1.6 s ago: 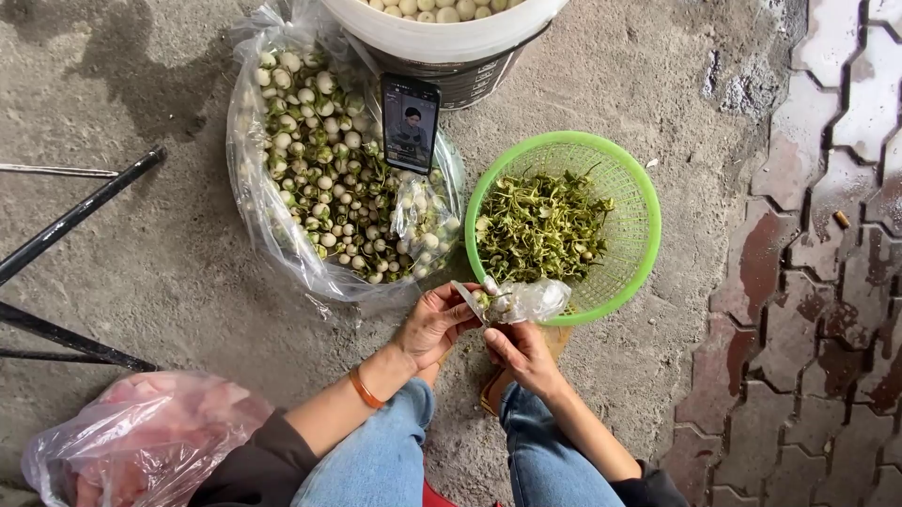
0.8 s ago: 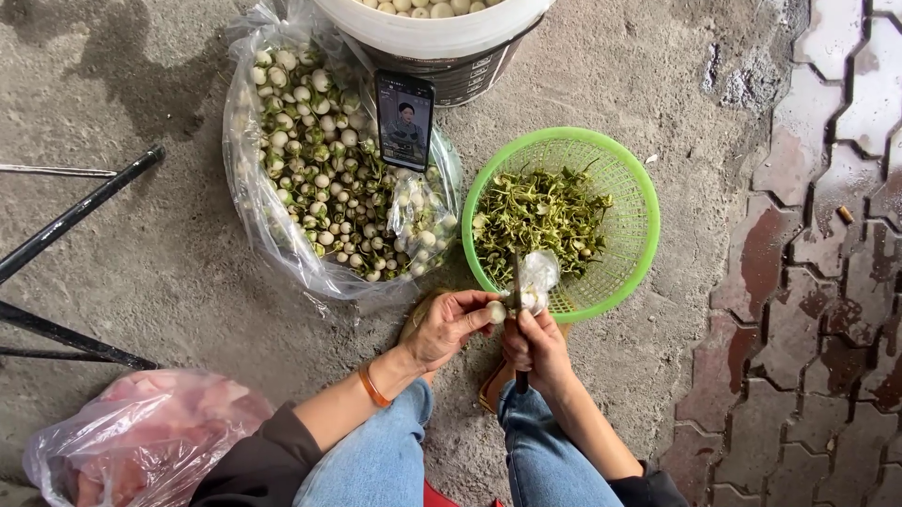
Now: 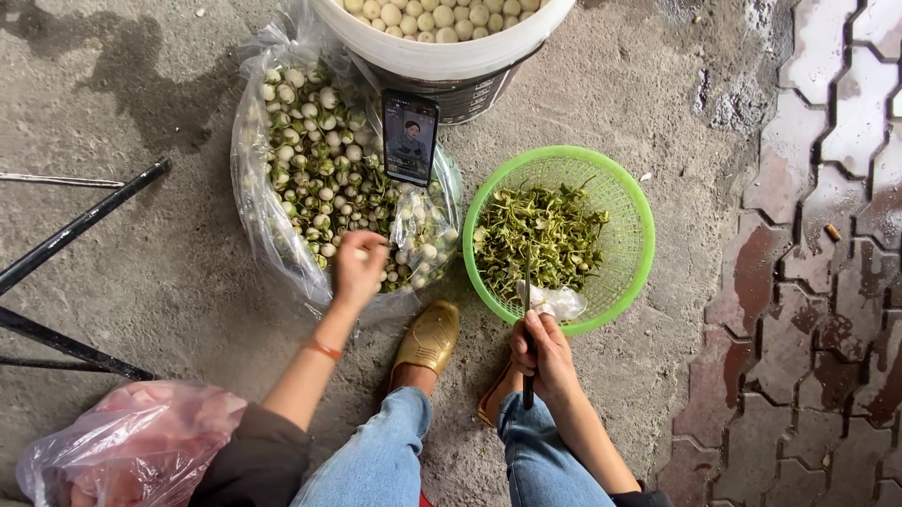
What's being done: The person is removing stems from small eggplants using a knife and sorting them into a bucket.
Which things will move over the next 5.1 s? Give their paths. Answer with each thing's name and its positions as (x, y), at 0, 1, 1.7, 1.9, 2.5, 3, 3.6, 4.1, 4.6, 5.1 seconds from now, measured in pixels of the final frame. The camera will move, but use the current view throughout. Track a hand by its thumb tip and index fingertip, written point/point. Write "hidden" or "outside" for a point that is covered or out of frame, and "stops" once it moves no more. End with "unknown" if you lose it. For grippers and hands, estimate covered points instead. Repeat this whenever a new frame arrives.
dark-handled knife: (528, 327) (529, 353) (514, 328) (509, 326) (511, 312) (522, 324) (507, 324) (519, 320) (512, 327) (537, 325)
handful of small eggplants: hidden hidden (489, 292) (493, 292) (502, 304) (502, 309) (496, 306) (490, 315) (495, 305) (407, 283)
left hand: (384, 250)/(386, 244) (309, 245)/(307, 230) (485, 297)/(488, 281) (489, 299)/(493, 281) (502, 306)/(503, 306) (509, 306)/(513, 298) (494, 308)/(499, 303) (508, 314)/(510, 303) (493, 302)/(501, 295) (415, 266)/(420, 268)
right hand: (532, 306)/(532, 327) (526, 307)/(525, 319) (510, 327)/(509, 358) (509, 329)/(503, 320) (510, 322)/(513, 308) (530, 317)/(520, 308) (508, 325)/(508, 343) (513, 318)/(515, 320) (508, 327)/(498, 350) (540, 312)/(532, 328)

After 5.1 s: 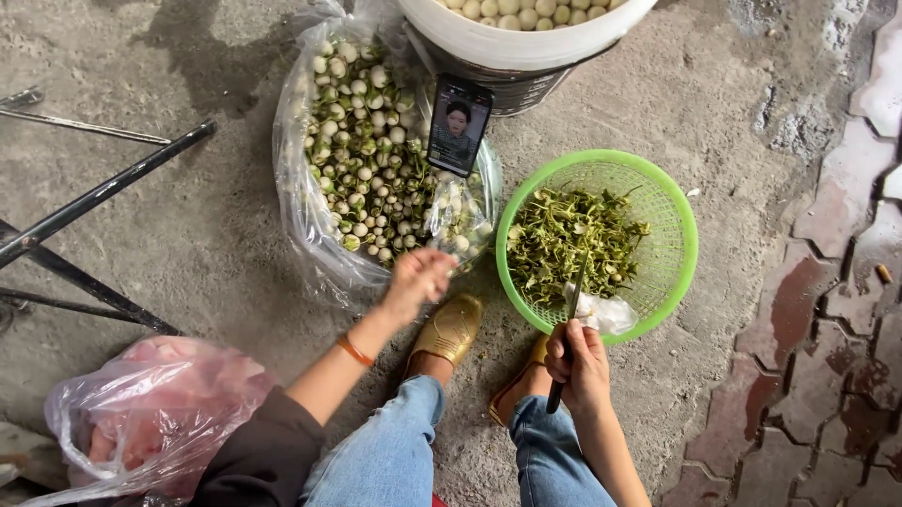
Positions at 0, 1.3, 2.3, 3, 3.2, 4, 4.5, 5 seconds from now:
dark-handled knife: (568, 335) (515, 329) (542, 337) (566, 332) (562, 331) (558, 329) (518, 333) (530, 330)
handful of small eggplants: hidden (498, 303) (513, 311) (435, 264) hidden hidden hidden hidden
handful of small eggplants: hidden hidden hidden hidden hidden (383, 231) (480, 292) (503, 313)
left hand: (448, 258)/(453, 262) (508, 311)/(511, 294) (526, 312)/(527, 300) (466, 268)/(455, 261) (378, 225)/(380, 214) (391, 238)/(389, 228) (488, 293)/(490, 276) (523, 317)/(523, 304)
right hand: (573, 322)/(563, 337) (512, 338)/(513, 367) (547, 337)/(536, 337) (575, 315)/(576, 338) (569, 312)/(573, 335) (566, 311)/(569, 334) (516, 335)/(514, 362) (526, 337)/(522, 356)

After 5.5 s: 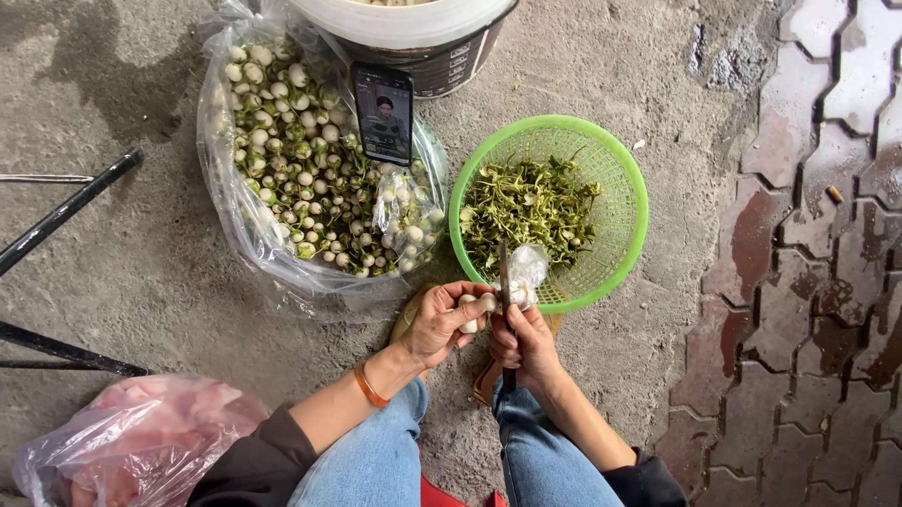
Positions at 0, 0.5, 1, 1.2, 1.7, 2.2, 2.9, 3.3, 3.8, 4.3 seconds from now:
dark-handled knife: (506, 311) (526, 307) (523, 310) (519, 308) (516, 309) (471, 314) (518, 305) (515, 307) (517, 308) (510, 305)
handful of small eggplants: (475, 308) (403, 282) hidden hidden hidden hidden hidden hidden hidden hidden
handful of small eggplants: hidden hidden hidden hidden (313, 253) (452, 298) (470, 301) (458, 272) hidden hidden
left hand: (487, 301)/(492, 293) (414, 259)/(408, 256) (342, 259)/(341, 250) (346, 255)/(345, 247) (319, 237)/(316, 228) (460, 298)/(458, 286) (477, 286)/(487, 280) (460, 256)/(468, 246) (323, 187)/(324, 192) (328, 225)/(325, 220)
right hand: (512, 307)/(501, 297) (540, 272)/(531, 312) (536, 274)/(525, 312) (530, 275)/(525, 309) (521, 289)/(526, 307) (468, 323)/(473, 352) (523, 292)/(520, 303) (520, 292)/(510, 324) (521, 289)/(526, 312) (513, 288)/(517, 306)

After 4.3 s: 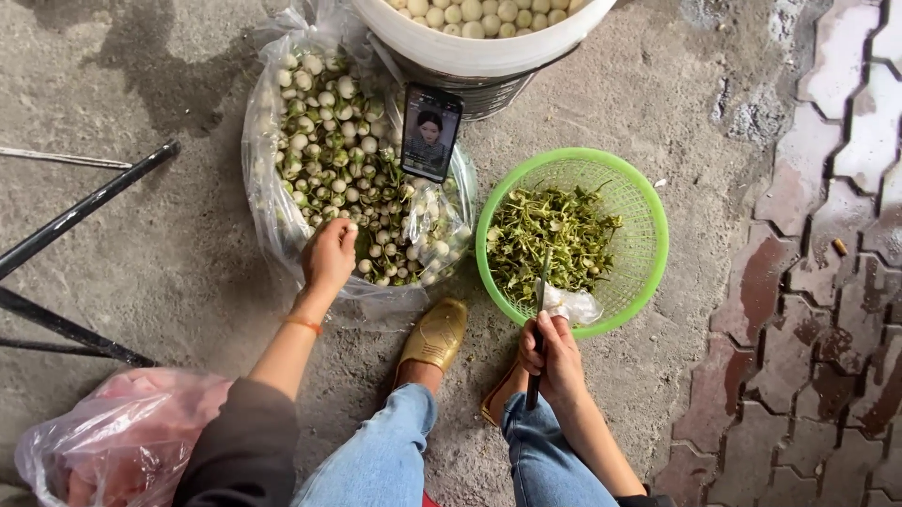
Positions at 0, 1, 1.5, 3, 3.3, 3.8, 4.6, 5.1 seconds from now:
dark-handled knife: (538, 327) (527, 324) (532, 329) (523, 332) (509, 332) (518, 331) (527, 334) (534, 331)
small white eggplant: (350, 227) (520, 310) (510, 309) hidden hidden hidden hidden hidden
small white eggplant: hidden hidden hidden (461, 269) (500, 305) (507, 315) stops
left hand: (357, 232)/(353, 228) (520, 313)/(519, 302) (509, 309)/(512, 299) (458, 274)/(461, 260) (500, 308)/(501, 294) (520, 322)/(516, 312) (511, 311)/(514, 307) (509, 308)/(516, 300)
right hand: (543, 311)/(545, 328) (528, 330)/(525, 323) (536, 328)/(523, 331) (519, 327)/(513, 350) (505, 335)/(502, 363) (519, 340)/(515, 326) (529, 329)/(524, 354) (535, 332)/(528, 345)

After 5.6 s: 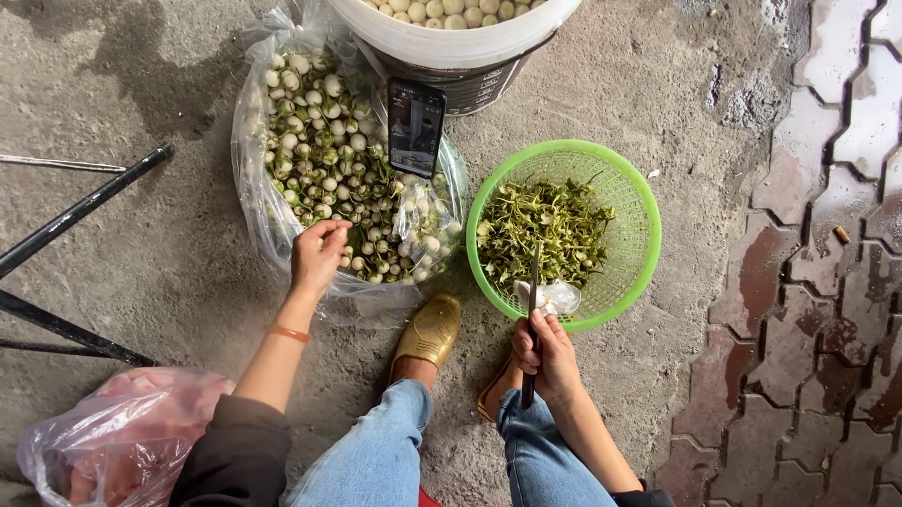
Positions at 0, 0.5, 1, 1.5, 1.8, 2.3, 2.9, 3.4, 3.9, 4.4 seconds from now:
dark-handled knife: (531, 323) (526, 321) (504, 326) (501, 321) (526, 324) (539, 320) (545, 318) (529, 316) (519, 318) (509, 326)
small white eggplant: hidden hidden (430, 266) (491, 312) (509, 311) (517, 305) hidden hidden hidden hidden
handful of small eggplants: hidden hidden hidden hidden hidden hidden hidden hidden (368, 256) (475, 304)
left hand: (343, 234)/(349, 226) (365, 267)/(359, 260) (426, 273)/(429, 257) (499, 316)/(500, 305) (505, 311)/(509, 303) (517, 305)/(528, 304) (475, 279)/(471, 278) (373, 259)/(365, 253) (381, 247)/(378, 236) (487, 310)/(486, 298)
right hand: (533, 305)/(538, 326) (529, 302)/(534, 323) (499, 325)/(500, 345) (503, 324)/(500, 323) (528, 320)/(521, 330) (547, 312)/(533, 324) (547, 309)/(548, 326) (534, 297)/(539, 320) (522, 305)/(520, 320) (506, 333)/(496, 360)

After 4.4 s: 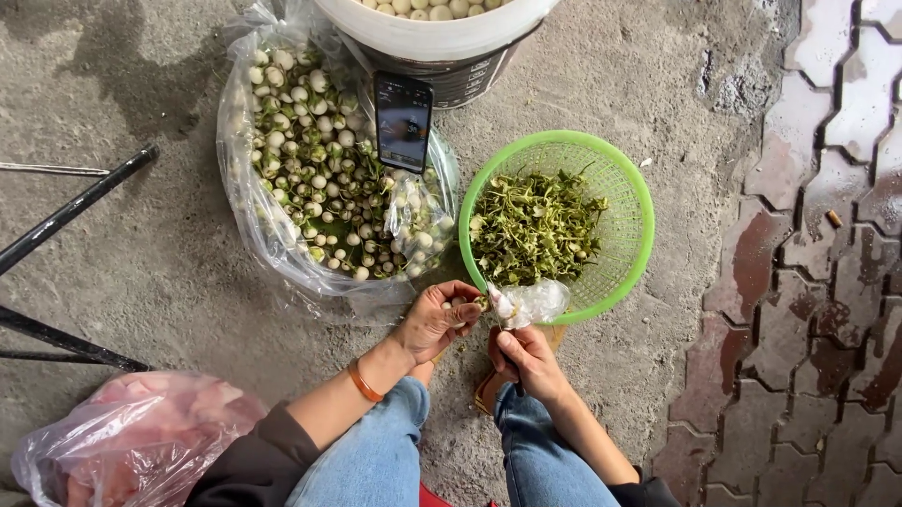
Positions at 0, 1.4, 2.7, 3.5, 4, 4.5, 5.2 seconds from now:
dark-handled knife: (505, 324) (543, 317) (504, 320) (510, 320) (529, 319) (518, 321) (531, 313)
handful of small eggplants: (469, 303) (414, 286) hidden hidden hidden hidden hidden
handful of small eggplants: hidden hidden (361, 259) (492, 305) (487, 284) (481, 305) hidden
left hand: (481, 309)/(481, 296) (437, 266)/(436, 260) (390, 262)/(387, 243) (508, 317)/(515, 301) (498, 283)/(503, 269) (493, 298)/(501, 292) (356, 236)/(353, 230)
right hand: (501, 331)/(492, 358) (558, 284)/(548, 325) (506, 314)/(504, 332) (511, 329)/(510, 323) (532, 311)/(526, 324) (523, 318)/(516, 327) (539, 290)/(543, 316)

